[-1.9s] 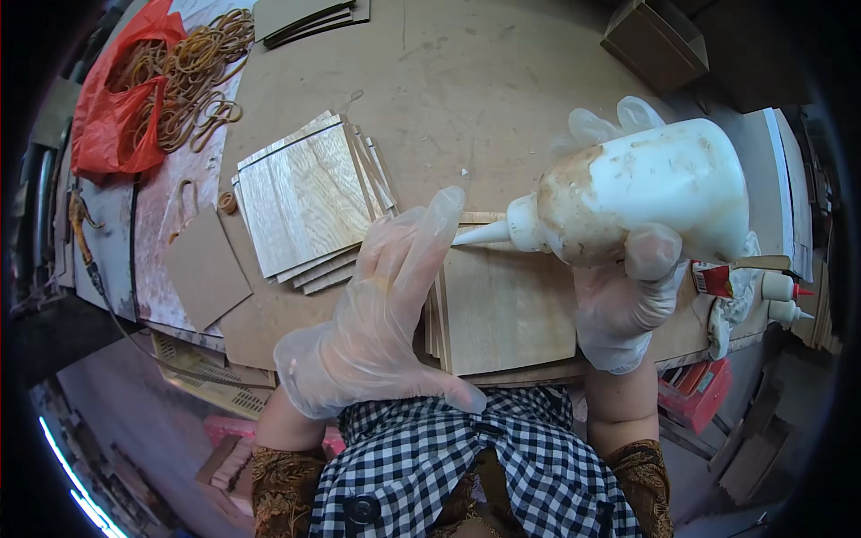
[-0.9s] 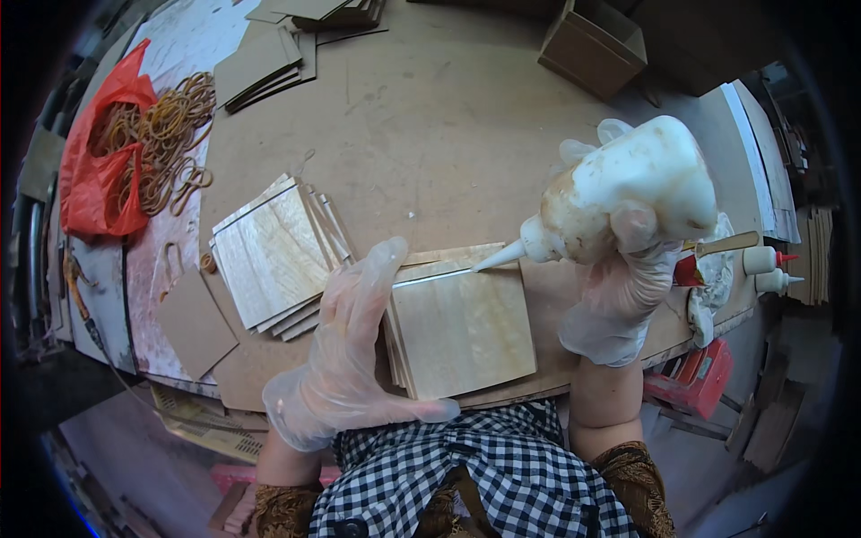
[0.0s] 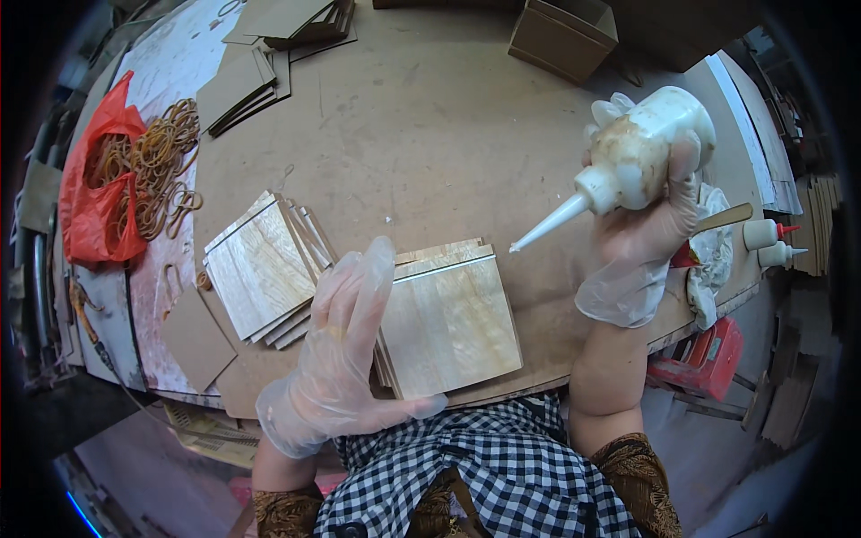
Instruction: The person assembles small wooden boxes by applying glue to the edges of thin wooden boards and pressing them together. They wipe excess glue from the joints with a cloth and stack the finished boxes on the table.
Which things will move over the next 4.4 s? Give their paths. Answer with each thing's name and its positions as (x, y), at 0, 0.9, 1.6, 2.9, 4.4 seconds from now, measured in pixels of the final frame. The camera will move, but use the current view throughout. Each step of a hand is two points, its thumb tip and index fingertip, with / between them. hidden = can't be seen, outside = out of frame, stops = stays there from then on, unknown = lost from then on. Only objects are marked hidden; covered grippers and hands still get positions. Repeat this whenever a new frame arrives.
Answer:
white glue bottle: (643, 153) (510, 192) (497, 206) (601, 161) (512, 195)
thin grooved wooden board: (448, 324) (252, 291) (252, 291) (252, 291) hidden
left hand: (436, 405)/(385, 256) (391, 409)/(280, 266) (438, 406)/(332, 268) (433, 400)/(360, 257) (385, 405)/(276, 266)
right hand: (693, 148)/(652, 102) (516, 217)/(520, 115) (492, 248)/(504, 120) (604, 167)/(607, 100) (515, 235)/(518, 112)

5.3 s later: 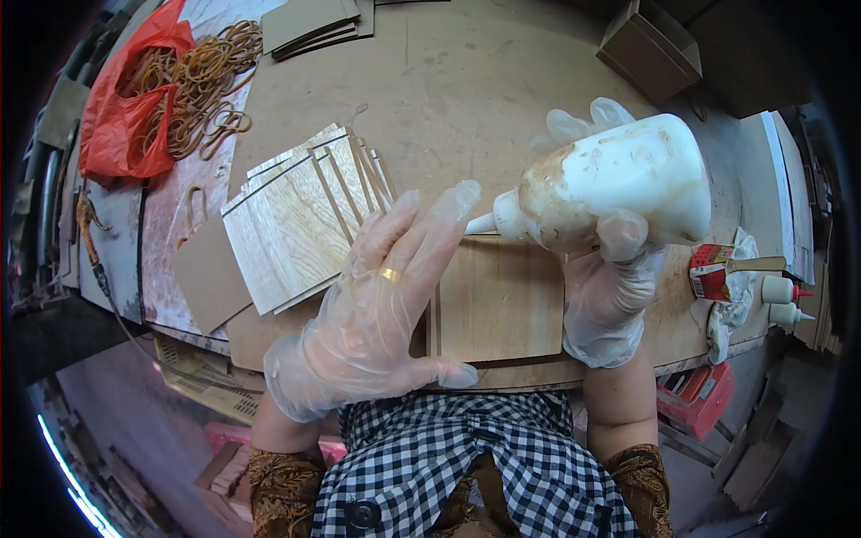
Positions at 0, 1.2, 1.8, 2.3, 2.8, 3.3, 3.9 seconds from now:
white glue bottle: (608, 186) (684, 179) (702, 177) (608, 175) (586, 172) (705, 187) (634, 191)
thin grooved wooden board: (500, 293) (500, 293) (490, 293) (297, 235) stops
thin grooved wooden board: hidden hidden hidden (439, 289) (446, 284) (511, 288) (511, 288)
left hand: (461, 372)/(460, 201) (461, 361)/(474, 189) (443, 365)/(485, 217) (310, 344)/(210, 205) (405, 368)/(423, 204) (456, 380)/(489, 209) (455, 366)/(478, 190)
right hand: (621, 218)/(615, 113) (696, 196)/(695, 128) (746, 188)/(710, 133) (638, 192)/(623, 107) (613, 203)/(605, 96) (756, 219)/(719, 130) (659, 227)/(640, 120)

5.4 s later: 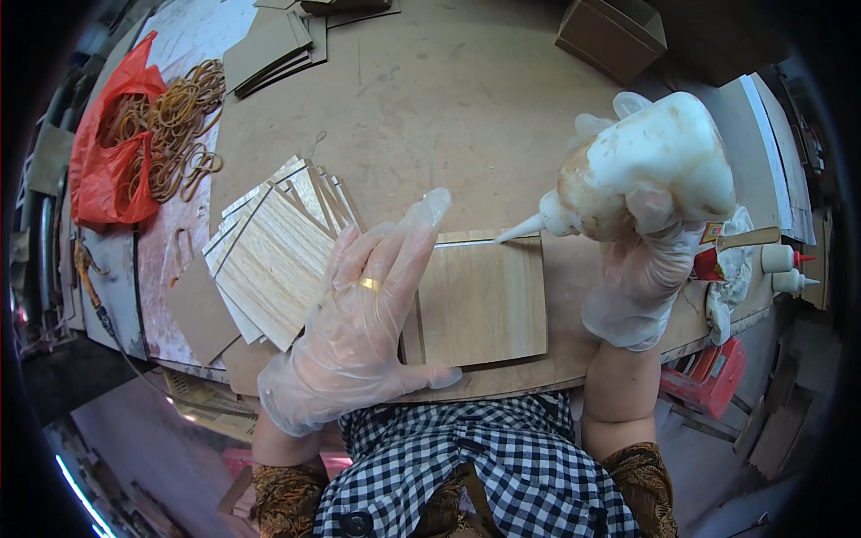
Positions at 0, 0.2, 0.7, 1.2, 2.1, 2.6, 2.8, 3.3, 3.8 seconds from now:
white glue bottle: (638, 171) (659, 165) (690, 158) (562, 179) (533, 177) (616, 169) (642, 165) (682, 156) (663, 153)
thin grooved wooden board: (482, 297) (482, 297) (440, 313) (275, 275) stops
thin grooved wooden board: hidden hidden hidden (463, 300) (463, 300) (463, 300) (463, 300) (464, 296) (391, 311)
left hand: (440, 375)/(431, 211) (444, 378)/(430, 215) (402, 393)/(337, 232) (358, 387)/(233, 238) (429, 374)/(411, 201) (432, 381)/(408, 204) (432, 386)/(408, 213) (433, 369)/(468, 217) (374, 383)/(326, 246)
right hand: (642, 200)/(649, 105) (661, 187)/(666, 104) (735, 164)/(697, 104) (560, 218)/(567, 97) (510, 227)/(538, 96) (609, 193)/(618, 99) (639, 187)/(640, 90) (722, 158)/(691, 105) (711, 158)/(667, 101)

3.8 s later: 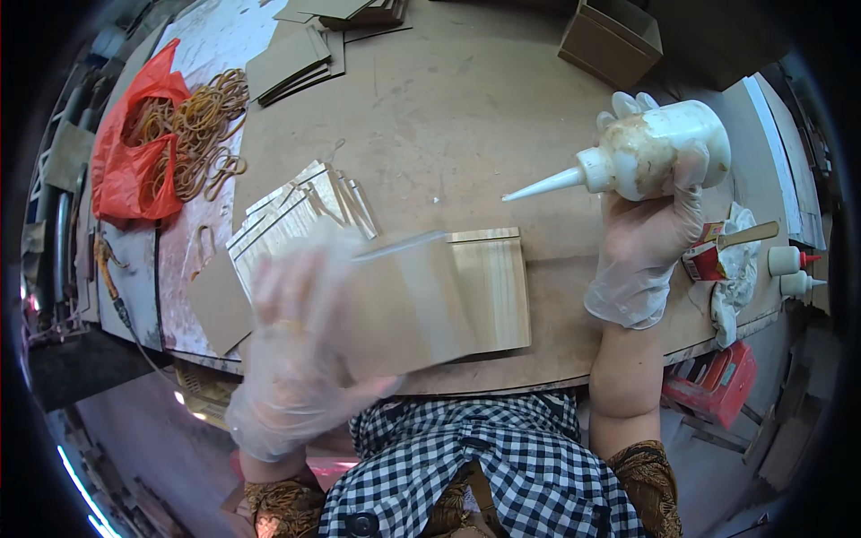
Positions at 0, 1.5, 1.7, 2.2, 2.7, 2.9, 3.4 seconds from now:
white glue bottle: (654, 152) (546, 176) (577, 171) (639, 160) (669, 155) (663, 150) (551, 173)
thin grooved wooden board: (401, 305) (290, 274) (290, 274) (290, 274) (290, 274) (290, 274) hidden
thin grooved wooden board: (479, 292) (479, 292) (479, 292) (479, 292) (470, 294) (459, 301) (291, 275)
left hand: (383, 374)/(342, 239) (428, 359)/(420, 200) (422, 369)/(419, 206) (420, 379)/(424, 215) (441, 359)/(482, 228) (424, 368)/(454, 244) (349, 375)/(237, 226)
right hand: (697, 151)/(658, 103) (519, 211)/(554, 106) (554, 197)/(583, 107) (641, 172)/(645, 100) (702, 154)/(683, 108) (704, 152)/(681, 108) (559, 196)/(563, 101)

